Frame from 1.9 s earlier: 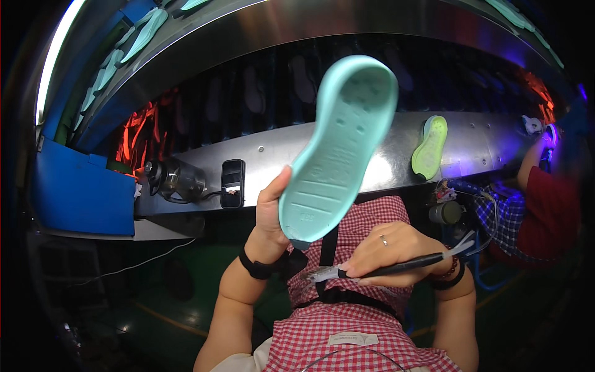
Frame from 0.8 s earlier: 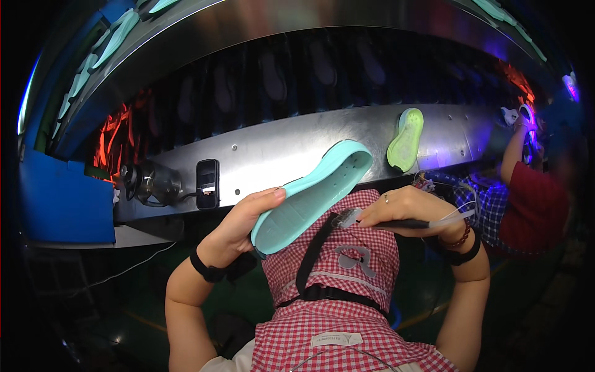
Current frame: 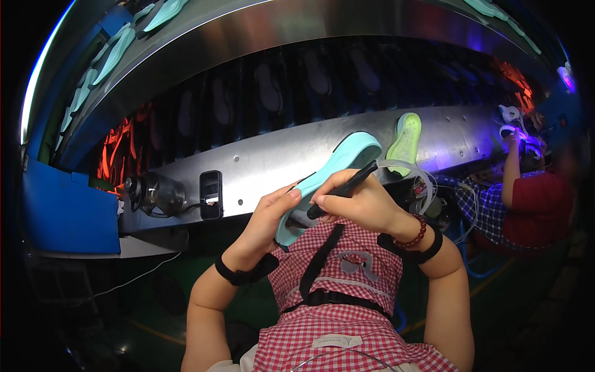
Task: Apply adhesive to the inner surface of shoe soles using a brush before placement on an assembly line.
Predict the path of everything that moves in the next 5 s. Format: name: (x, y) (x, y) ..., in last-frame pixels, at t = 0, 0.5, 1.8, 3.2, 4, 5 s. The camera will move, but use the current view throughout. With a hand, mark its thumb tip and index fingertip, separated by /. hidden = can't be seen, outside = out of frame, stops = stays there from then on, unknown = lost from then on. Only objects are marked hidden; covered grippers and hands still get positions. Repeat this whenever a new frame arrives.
turquoise shoe sole: (321, 181) (323, 181) (296, 159) (148, 18) stops
turquoise shoe sole: hidden hidden outside outside (322, 209) (299, 196)
black-handled glue brush with tube: (338, 193) (337, 190) (317, 208) (407, 172) (353, 183) (351, 204)
left hand: (297, 191)/(312, 184) (298, 192)/(312, 186) (270, 171)/(291, 166) outside (274, 193)/(326, 183) (255, 186)/(301, 169)
right hand: (319, 201)/(316, 202) (322, 197)/(319, 197) (322, 207)/(311, 191) (409, 175)/(409, 165) (348, 185)/(344, 175) (337, 221)/(327, 209)

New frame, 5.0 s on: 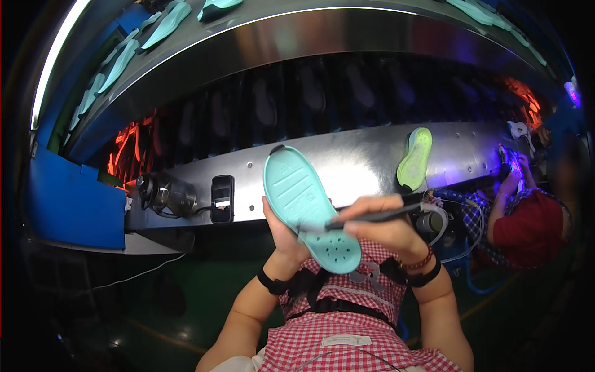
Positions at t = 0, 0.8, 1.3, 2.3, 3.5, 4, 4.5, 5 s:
turquoise shoe sole: (308, 208) (263, 191) (326, 175) (326, 219) (292, 211) (279, 196) (286, 176) (299, 161)
black-handled glue brush with tube: (358, 219) (363, 245) (370, 254) (376, 232) (348, 256) (369, 232) (357, 231) (363, 239)
left hand: (265, 196)/(310, 182) (205, 204)/(261, 158) (278, 201)/(316, 188) (273, 213)/(300, 211) (239, 197)/(297, 174) (213, 195)/(277, 160) (248, 216)/(302, 178) (264, 197)/(307, 169)
right hand: (344, 235)/(335, 224) (357, 253)/(349, 240) (361, 268)/(350, 255) (378, 248)/(373, 239) (337, 263)/(327, 250) (363, 245)/(357, 227) (367, 230)/(356, 220) (361, 253)/(353, 238)

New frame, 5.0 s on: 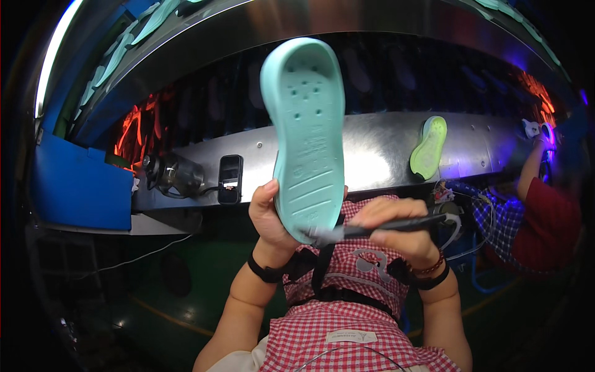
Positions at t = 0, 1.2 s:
turquoise shoe sole: (308, 141) (354, 206)
black-handled glue brush with tube: (372, 229) (381, 240)
left hand: (268, 178)/(317, 150) (332, 184)/(346, 197)
right hand: (369, 244)/(361, 226) (382, 245)/(369, 240)

